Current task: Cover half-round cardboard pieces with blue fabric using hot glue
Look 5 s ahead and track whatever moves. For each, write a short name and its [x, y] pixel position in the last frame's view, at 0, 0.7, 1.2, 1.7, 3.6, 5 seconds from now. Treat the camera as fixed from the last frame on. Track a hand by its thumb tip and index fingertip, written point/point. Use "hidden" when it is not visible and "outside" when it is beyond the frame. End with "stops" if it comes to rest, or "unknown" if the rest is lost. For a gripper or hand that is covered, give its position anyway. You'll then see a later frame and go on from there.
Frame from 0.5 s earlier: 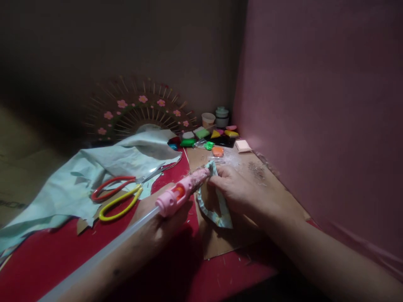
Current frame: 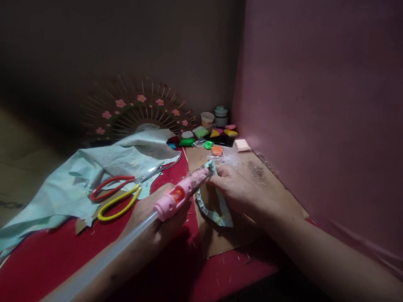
left hand: [189, 207]/[191, 197] [187, 204]/[187, 188] [190, 205]/[200, 180] [190, 202]/[198, 177] [188, 201]/[194, 177] unknown
right hand: [201, 181]/[208, 182] [209, 190]/[210, 182] [210, 191]/[209, 181] [211, 197]/[207, 189] [213, 197]/[208, 189] [213, 192]/[210, 183]

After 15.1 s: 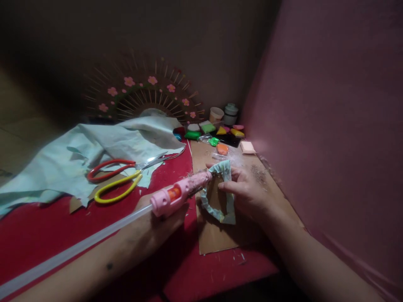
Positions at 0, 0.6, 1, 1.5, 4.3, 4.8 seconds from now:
half-round cardboard piece covered in blue fabric: [219, 194] [219, 194] [217, 199] [218, 199] [220, 193] [223, 178]
right hand: [219, 189]/[210, 171] [218, 191]/[210, 174] [215, 195]/[206, 183] [215, 195]/[204, 180] [222, 185]/[213, 166] [228, 168]/[225, 158]

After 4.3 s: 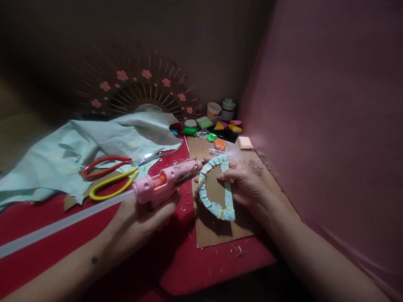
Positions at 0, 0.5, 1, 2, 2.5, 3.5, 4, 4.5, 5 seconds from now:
half-round cardboard piece covered in blue fabric: [217, 188] [221, 173] [226, 162] [226, 162] [225, 163] [225, 162] [225, 163] [229, 158] [257, 131]
pink hot glue gun: hidden hidden [175, 186] [173, 186] [174, 188] [175, 185] [196, 182] [212, 180] [223, 179]
right hand: [219, 179]/[209, 161] [225, 163]/[222, 153] [228, 156]/[222, 147] [227, 156]/[222, 147] [227, 156]/[223, 148] [226, 156]/[222, 148] [226, 158]/[221, 149] [230, 153]/[229, 144] [259, 127]/[258, 111]

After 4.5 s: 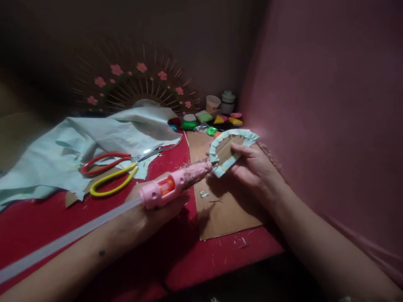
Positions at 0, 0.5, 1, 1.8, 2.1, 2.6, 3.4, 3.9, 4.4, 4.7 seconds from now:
half-round cardboard piece covered in blue fabric: [230, 149] [259, 118] [219, 157] [209, 174] [208, 176] [210, 175] [210, 177] [209, 179] [209, 177] [210, 183]
pink hot glue gun: [213, 173] [224, 172] [216, 196] hidden hidden hidden hidden hidden hidden hidden
right hand: [231, 144]/[229, 135] [260, 113]/[259, 96] [221, 150]/[212, 138] [205, 169]/[205, 166] [203, 172]/[202, 168] [207, 173]/[207, 166] [206, 173]/[207, 168] [205, 176]/[207, 172] [204, 179]/[214, 179] [205, 177]/[207, 174]

